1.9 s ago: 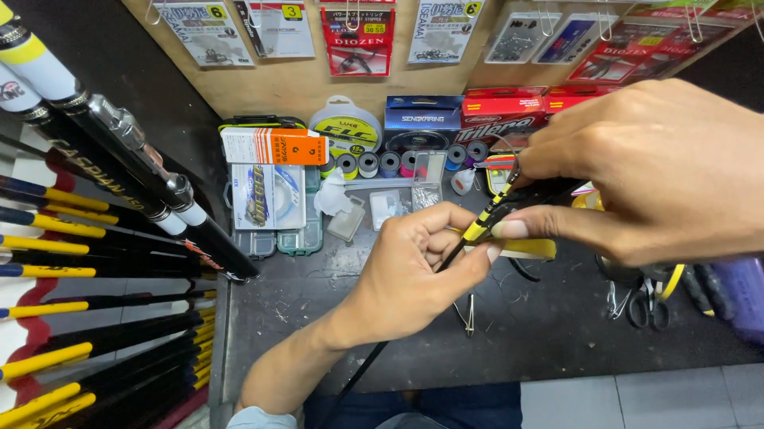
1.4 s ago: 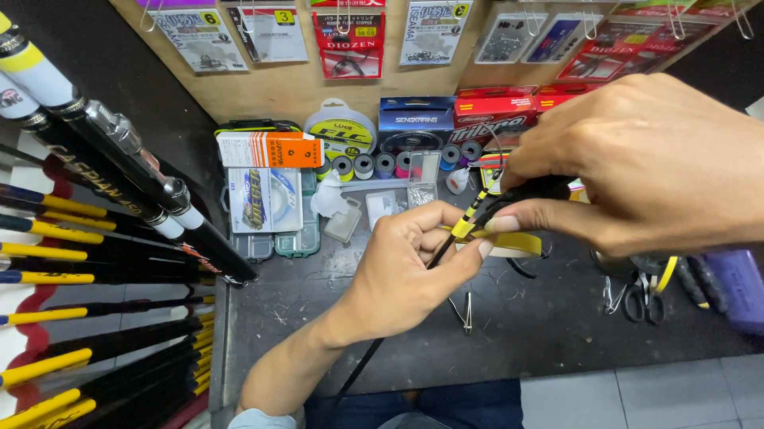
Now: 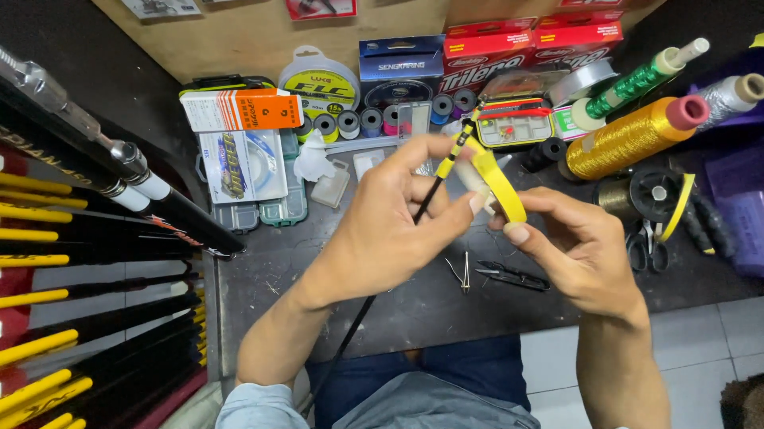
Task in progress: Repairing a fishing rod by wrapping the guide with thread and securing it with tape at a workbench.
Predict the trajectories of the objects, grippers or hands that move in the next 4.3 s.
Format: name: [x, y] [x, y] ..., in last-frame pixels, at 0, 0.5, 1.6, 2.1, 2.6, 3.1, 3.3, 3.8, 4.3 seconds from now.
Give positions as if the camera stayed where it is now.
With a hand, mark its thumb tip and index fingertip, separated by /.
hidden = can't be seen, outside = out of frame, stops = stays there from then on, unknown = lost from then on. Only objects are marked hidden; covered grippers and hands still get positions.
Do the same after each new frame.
black telescopic fishing rod with yellow tape bands: [424, 207] [435, 217] [444, 218] [459, 208] [469, 213] [478, 212] [487, 226] [484, 299] [451, 367]
roll of yellow tape: [493, 186] [707, 163] [670, 127] stops
left hand: [475, 196]/[467, 161] [470, 224]/[459, 110] [463, 225]/[476, 122] [468, 218]/[479, 116] [474, 226]/[477, 114] [480, 228]/[476, 109] [488, 248]/[484, 126] [428, 363]/[441, 299] [431, 393]/[449, 372]
right hand: [510, 230]/[500, 210] [642, 187]/[657, 185] [622, 159]/[631, 155] [619, 163]/[647, 151] [524, 197]/[497, 184] [505, 197]/[471, 188] [509, 210]/[483, 210] [522, 272]/[513, 260] [496, 344]/[462, 329]

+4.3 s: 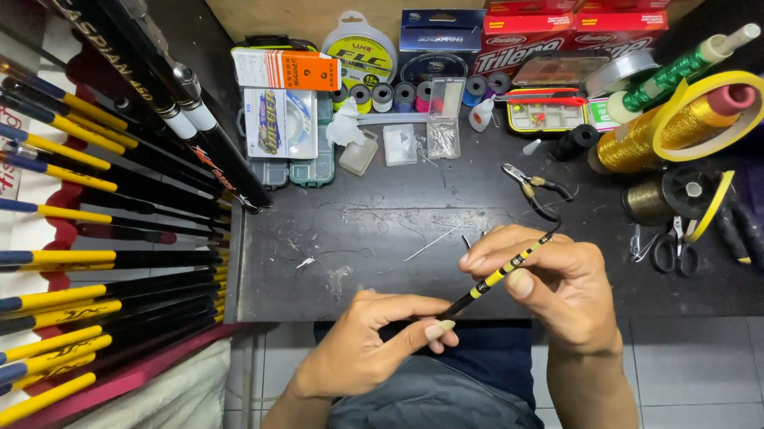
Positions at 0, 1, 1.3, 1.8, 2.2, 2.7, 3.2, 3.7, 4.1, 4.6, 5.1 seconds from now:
left hand: [440, 327]/[460, 314] [443, 334]/[463, 322] [444, 336]/[463, 322] [442, 335]/[465, 322] [445, 332]/[464, 318] [444, 332]/[466, 325] [450, 329]/[463, 310] [449, 326]/[471, 321] [453, 317]/[462, 300] [448, 317]/[463, 306] [457, 318]/[470, 302]
right hand: [510, 277]/[477, 269] [499, 282]/[490, 281] [498, 286]/[492, 283] [505, 285]/[485, 279] [497, 283]/[487, 277] [511, 282]/[490, 276] [503, 286]/[508, 286] [512, 286]/[495, 281] [505, 279]/[500, 278] [513, 272]/[506, 265] [518, 280]/[503, 269]

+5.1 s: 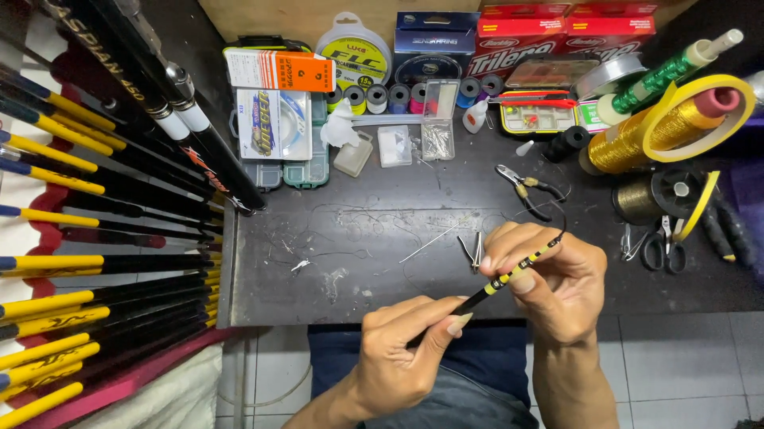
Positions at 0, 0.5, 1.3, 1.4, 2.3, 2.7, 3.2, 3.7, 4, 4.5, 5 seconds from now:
black telescopic fishing rod with yellow tape bands: [470, 303] [463, 297] [416, 283] [422, 276] [455, 224] [454, 231] [420, 271] [434, 270] [453, 275] [461, 237] [460, 230]
left hand: [457, 319]/[469, 302] [451, 313]/[462, 297] [314, 346]/[329, 327] [321, 375]/[329, 343] [337, 391]/[334, 360] [331, 386]/[333, 389] [390, 318]/[388, 293] [423, 305]/[416, 270] [463, 297]/[445, 250] [463, 257]/[454, 248] [463, 254]/[452, 243]
right hand: [518, 279]/[503, 269] [507, 270]/[491, 260] [470, 230]/[474, 224] [484, 215]/[482, 206] [566, 91]/[562, 90] [578, 91]/[571, 89] [448, 245]/[453, 229] [452, 259]/[447, 246] [494, 245]/[496, 228] [647, 133]/[675, 134] [645, 135]/[663, 146]

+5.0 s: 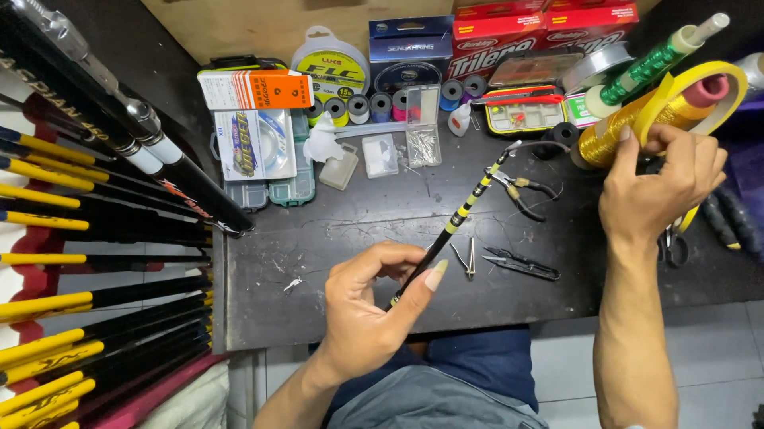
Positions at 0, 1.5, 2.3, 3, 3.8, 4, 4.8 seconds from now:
black telescopic fishing rod with yellow tape bands: [434, 249] [440, 242] [449, 261] [452, 262] [459, 262] [452, 258] [447, 264]
roll of yellow tape: [691, 107] [494, 244] [506, 221] [507, 225] [503, 229] [511, 228] [501, 225]
left hand: [439, 274]/[427, 262] [437, 256]/[439, 230] [443, 279]/[453, 241] [445, 282]/[444, 270] [450, 273]/[468, 280] [454, 275]/[462, 263] [467, 289]/[449, 262]
right hand: [630, 130]/[648, 140] [514, 284]/[511, 252] [501, 236]/[506, 244] [510, 241]/[520, 260] [508, 251]/[516, 269] [507, 254]/[513, 267] [508, 249]/[509, 257]

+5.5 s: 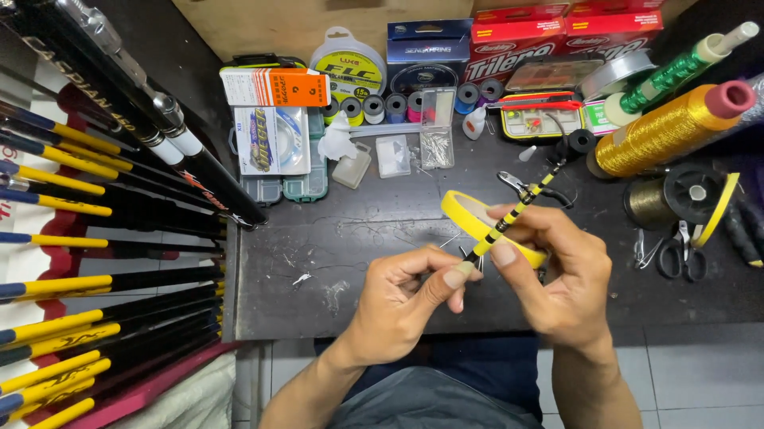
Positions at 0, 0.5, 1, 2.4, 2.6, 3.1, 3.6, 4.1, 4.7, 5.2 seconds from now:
black telescopic fishing rod with yellow tape bands: [470, 259] [458, 277] [425, 332] [423, 327] [422, 327] [445, 307] [475, 296] [469, 282] [445, 280] [416, 267]
roll of yellow tape: [493, 230] [465, 241] [422, 289] [415, 294] [414, 296] [435, 277] [472, 270] [518, 253] [501, 249] [477, 260]
left hand: [462, 273]/[476, 281] [443, 324]/[440, 292] [429, 348]/[427, 336] [428, 344]/[428, 333] [425, 343]/[428, 332] [425, 350]/[420, 349] [497, 317]/[477, 292] [468, 298]/[472, 300] [488, 272]/[482, 273] [460, 257]/[460, 260]
right hand: [501, 250]/[505, 233] [501, 240]/[485, 231] [465, 298]/[450, 282] [455, 304]/[440, 291] [454, 303]/[439, 291] [482, 283]/[468, 272] [516, 270]/[504, 246] [523, 272]/[525, 287] [523, 278]/[506, 273] [522, 281]/[532, 258]

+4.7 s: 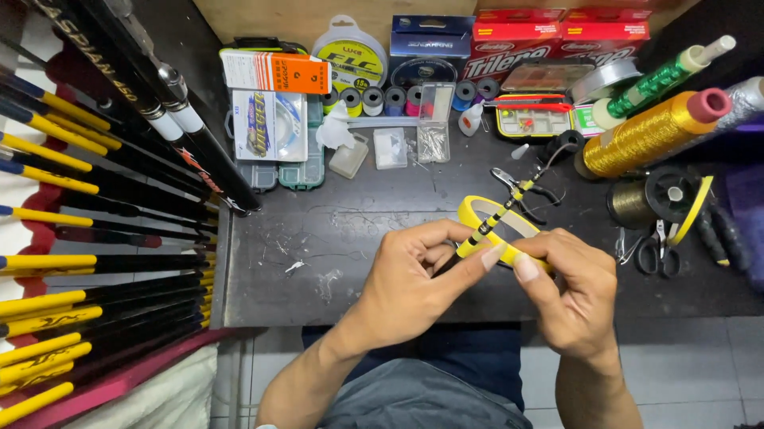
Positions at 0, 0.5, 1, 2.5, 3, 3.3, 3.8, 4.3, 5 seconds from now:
black telescopic fishing rod with yellow tape bands: [450, 263] [423, 249] [426, 255] [441, 259] [439, 252] [440, 263] [454, 250] [468, 261] [466, 269]
roll of yellow tape: [506, 234] [486, 241] [482, 254] [486, 254] [486, 232] [489, 251] [611, 252] stops
black thread snips: hidden [518, 265] [543, 254] [554, 222] [539, 265] [540, 264] [543, 262] [543, 262] hidden
left hand: [493, 255]/[486, 257] [467, 240]/[465, 244] [472, 244]/[472, 249] [485, 253]/[485, 254] [478, 244]/[476, 245] [480, 261]/[480, 253] [458, 263]/[455, 189] [481, 274]/[466, 198] [462, 288]/[462, 198]
right hand: [525, 262]/[507, 259] [515, 274]/[524, 252] [538, 263]/[536, 253] [538, 247]/[554, 200] [529, 264]/[536, 234] [508, 269]/[486, 248] [578, 274]/[580, 266] [532, 260]/[529, 235] [479, 260]/[464, 254]

